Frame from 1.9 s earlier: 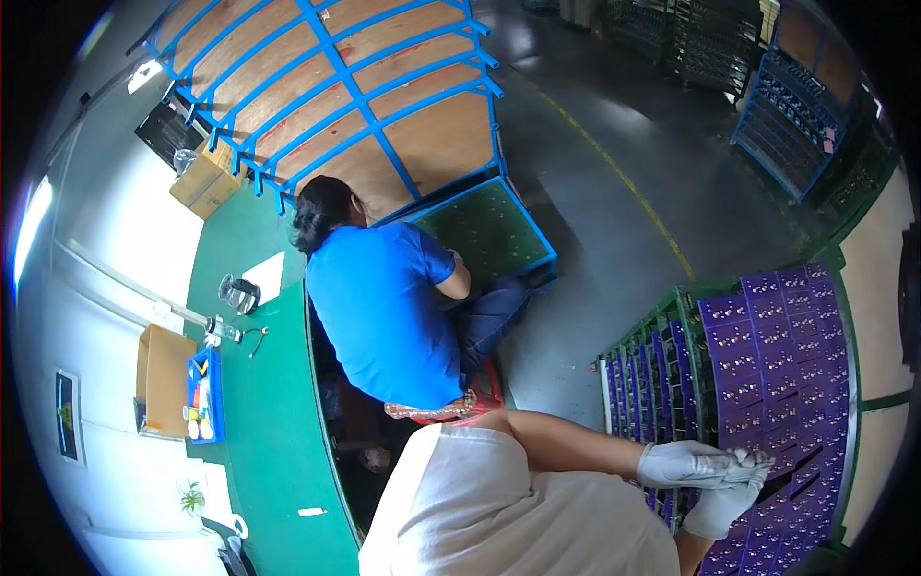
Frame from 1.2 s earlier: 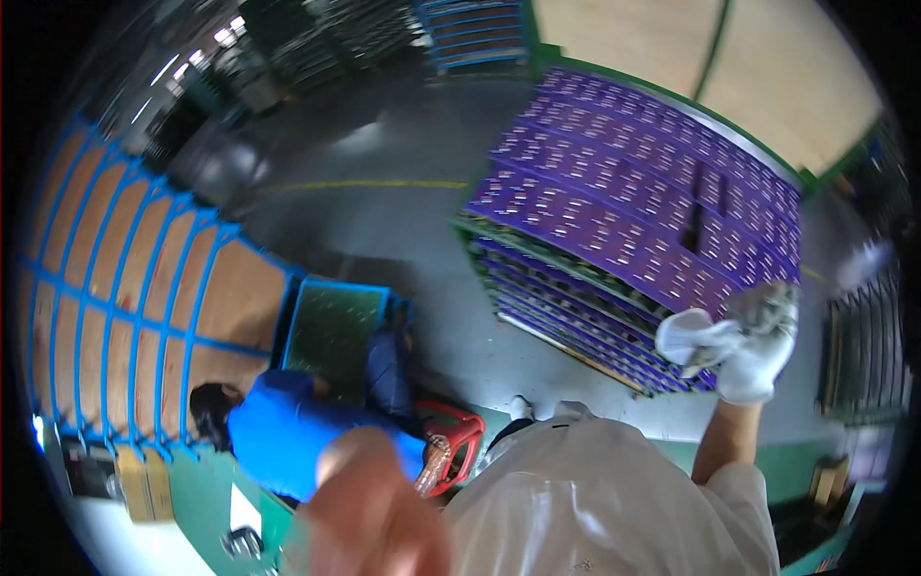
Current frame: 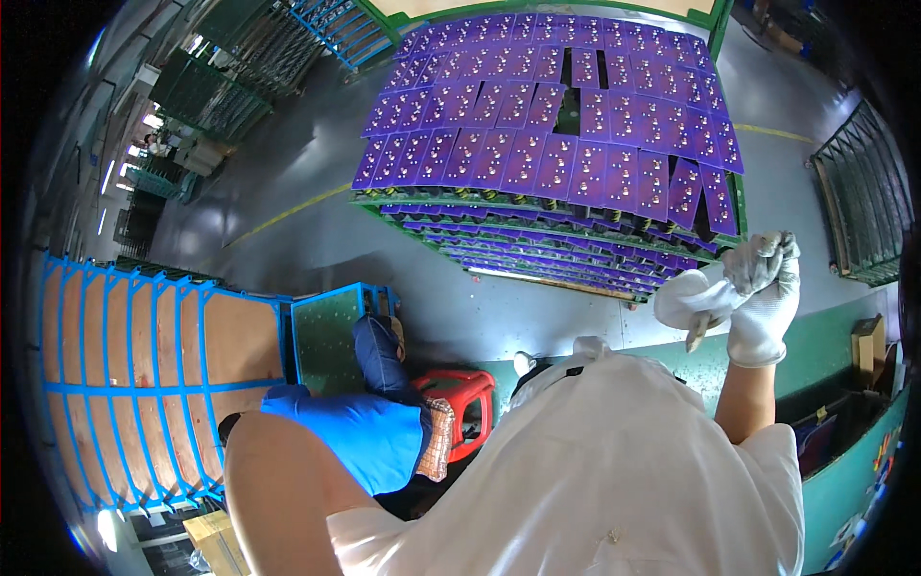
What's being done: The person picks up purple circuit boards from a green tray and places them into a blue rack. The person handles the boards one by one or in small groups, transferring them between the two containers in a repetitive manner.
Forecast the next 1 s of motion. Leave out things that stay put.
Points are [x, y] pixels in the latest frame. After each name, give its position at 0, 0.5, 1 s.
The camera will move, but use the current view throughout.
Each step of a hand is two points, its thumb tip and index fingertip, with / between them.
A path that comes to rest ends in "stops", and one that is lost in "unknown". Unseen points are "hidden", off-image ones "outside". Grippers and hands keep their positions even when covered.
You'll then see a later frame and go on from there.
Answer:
white work glove: [719, 288] [662, 273] [611, 246]
right hand: [795, 238]/[772, 258] [742, 223]/[709, 233] [678, 182]/[649, 208]

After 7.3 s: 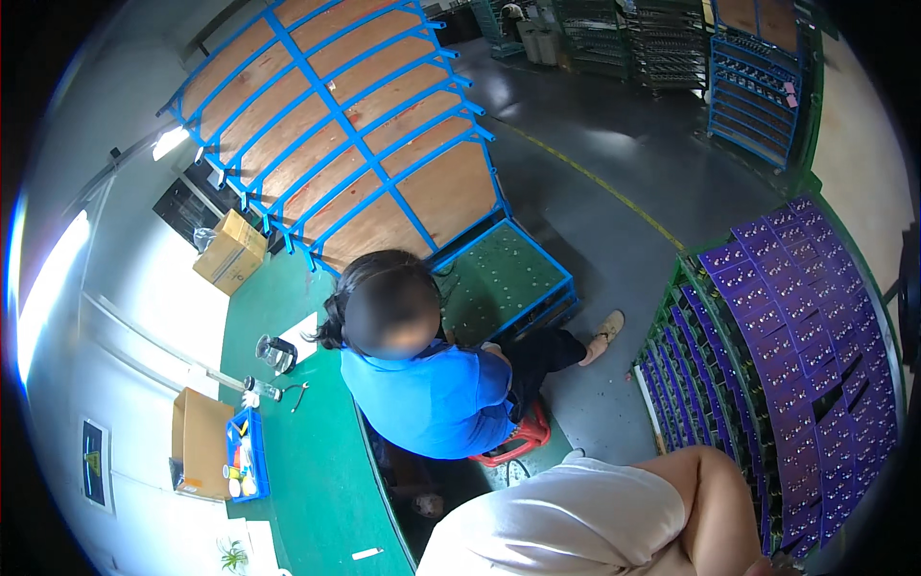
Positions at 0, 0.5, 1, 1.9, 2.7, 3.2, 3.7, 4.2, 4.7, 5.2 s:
white work glove: hidden hidden hidden [757, 567] [749, 539] [765, 520] [769, 509] [746, 509] [729, 487] [682, 440]

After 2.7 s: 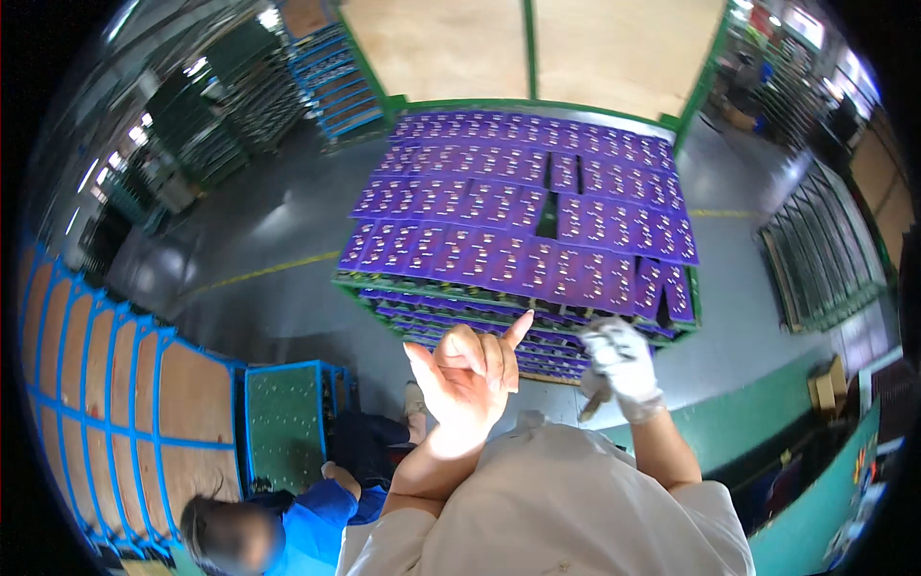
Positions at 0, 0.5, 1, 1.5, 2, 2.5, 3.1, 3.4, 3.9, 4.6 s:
white work glove: [599, 372] [596, 343] [587, 335] [565, 362] [537, 364] [467, 384] [492, 380] [510, 367] hidden hidden
left hand: [400, 340]/[475, 373] [631, 445]/[611, 433] [632, 430]/[627, 412] [583, 433]/[567, 419] [497, 383]/[506, 374] [463, 385]/[473, 381] [488, 375]/[494, 366] [497, 341]/[512, 330] [510, 340]/[516, 331] [483, 378]/[483, 378]
right hand: [598, 340]/[594, 329] [584, 330]/[589, 327] [576, 321]/[574, 314] [593, 296]/[573, 305] [577, 303]/[557, 308] [475, 403]/[485, 396] [487, 410]/[481, 389] [503, 410]/[506, 401] [531, 429]/[537, 427] [547, 425]/[544, 423]

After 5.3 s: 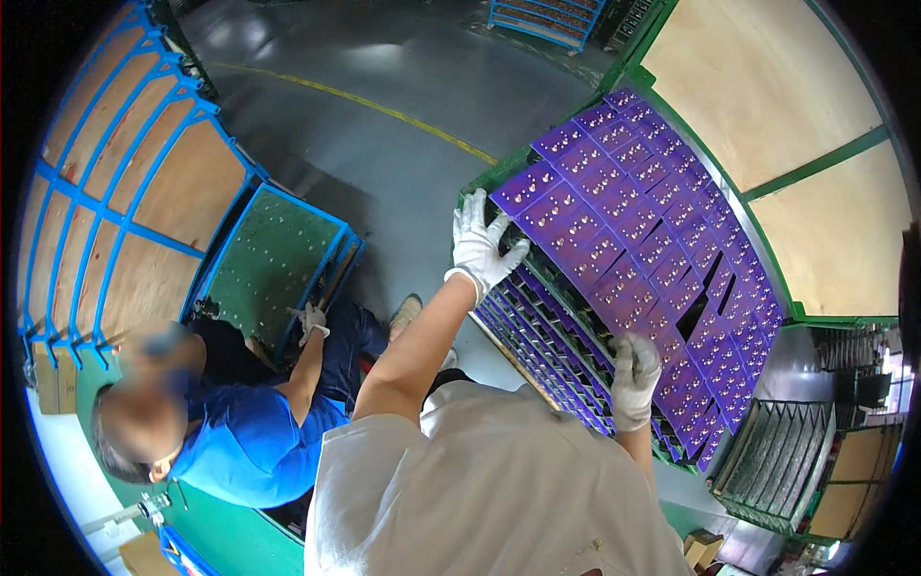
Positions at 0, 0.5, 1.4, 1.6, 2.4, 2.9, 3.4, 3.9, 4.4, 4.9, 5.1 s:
pair of purple circuit boards: [532, 200] [538, 199] [524, 224] [541, 271] [513, 254] [500, 234] [486, 234] [463, 235] [446, 221] [428, 219] [382, 213]
left hand: [522, 247]/[511, 209] [529, 240]/[528, 196] [530, 259]/[523, 224] [490, 289]/[500, 255] [438, 265]/[488, 229] [443, 253]/[475, 222] [421, 245]/[481, 213] [400, 242]/[452, 207] [392, 227]/[442, 198] [389, 218]/[419, 203] [381, 232]/[386, 221]
right hand: [622, 346]/[620, 341] [540, 258]/[568, 223] [547, 257]/[566, 226] [554, 263]/[523, 243] [562, 201]/[503, 198] [551, 188]/[499, 186] [543, 189]/[498, 184] [535, 197]/[480, 194] [518, 189]/[472, 187] [509, 210]/[466, 200] [493, 250]/[480, 214]

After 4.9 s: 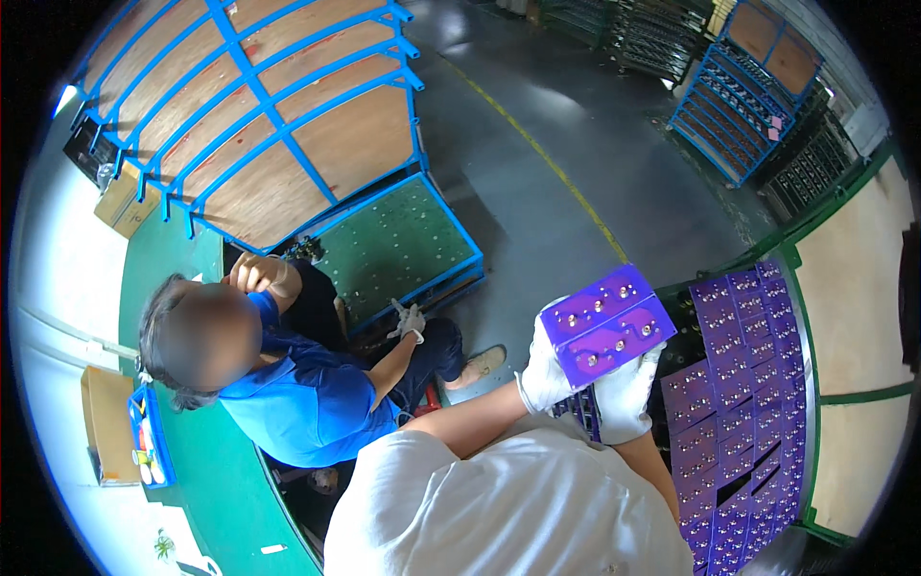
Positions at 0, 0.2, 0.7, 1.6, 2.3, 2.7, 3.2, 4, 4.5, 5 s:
pair of purple circuit boards: [607, 325] [561, 293] [421, 281] [433, 293] [428, 296] [435, 294] [453, 304] [447, 314] [449, 307] [441, 292]
left hand: [576, 307]/[601, 304] [551, 306]/[555, 296] [415, 287]/[422, 286] [430, 298]/[433, 302] [425, 301]/[427, 303] [432, 299]/[431, 300] [453, 304]/[452, 310] [456, 318]/[446, 330] [442, 303]/[440, 304] [428, 285]/[434, 282]
right hand: [660, 345]/[628, 315] [635, 374]/[635, 334] [700, 412]/[701, 393] [684, 403]/[682, 390] [685, 402]/[684, 390] [685, 399]/[683, 387] [686, 403]/[682, 393] [686, 406]/[683, 395] [674, 427]/[677, 414] [633, 460]/[639, 454]

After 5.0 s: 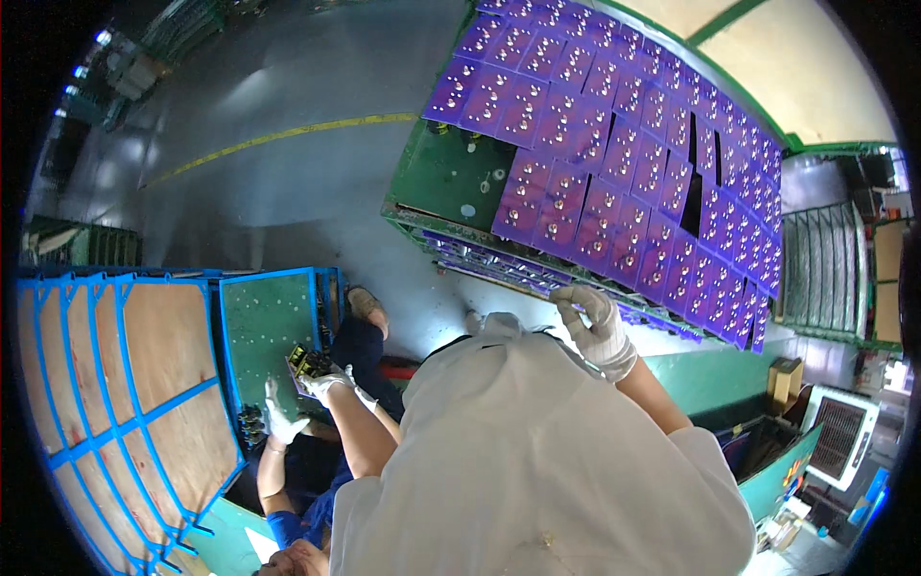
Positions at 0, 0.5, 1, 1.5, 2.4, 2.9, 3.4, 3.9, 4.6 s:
pair of purple circuit boards: [307, 366] [268, 384] [285, 403] hidden hidden hidden hidden hidden hidden
pair of purple circuit boards: [541, 202] [541, 202] [541, 202] [541, 201] [608, 292] [582, 291] [505, 268] [424, 277] [310, 373]
left hand: [299, 370]/[301, 356] [263, 361]/[262, 364] [546, 265]/[523, 219] [558, 237]/[534, 206] [615, 340]/[619, 290] [519, 330]/[566, 273] [453, 309]/[469, 250] [390, 314]/[392, 269] [300, 366]/[276, 377]
right hand: [563, 308]/[560, 300] [571, 307]/[570, 298] [581, 314]/[582, 306] [650, 315]/[645, 308] [627, 238]/[587, 230] [610, 232]/[575, 221] [552, 204]/[501, 203] [476, 220]/[430, 225] [530, 299]/[519, 296]

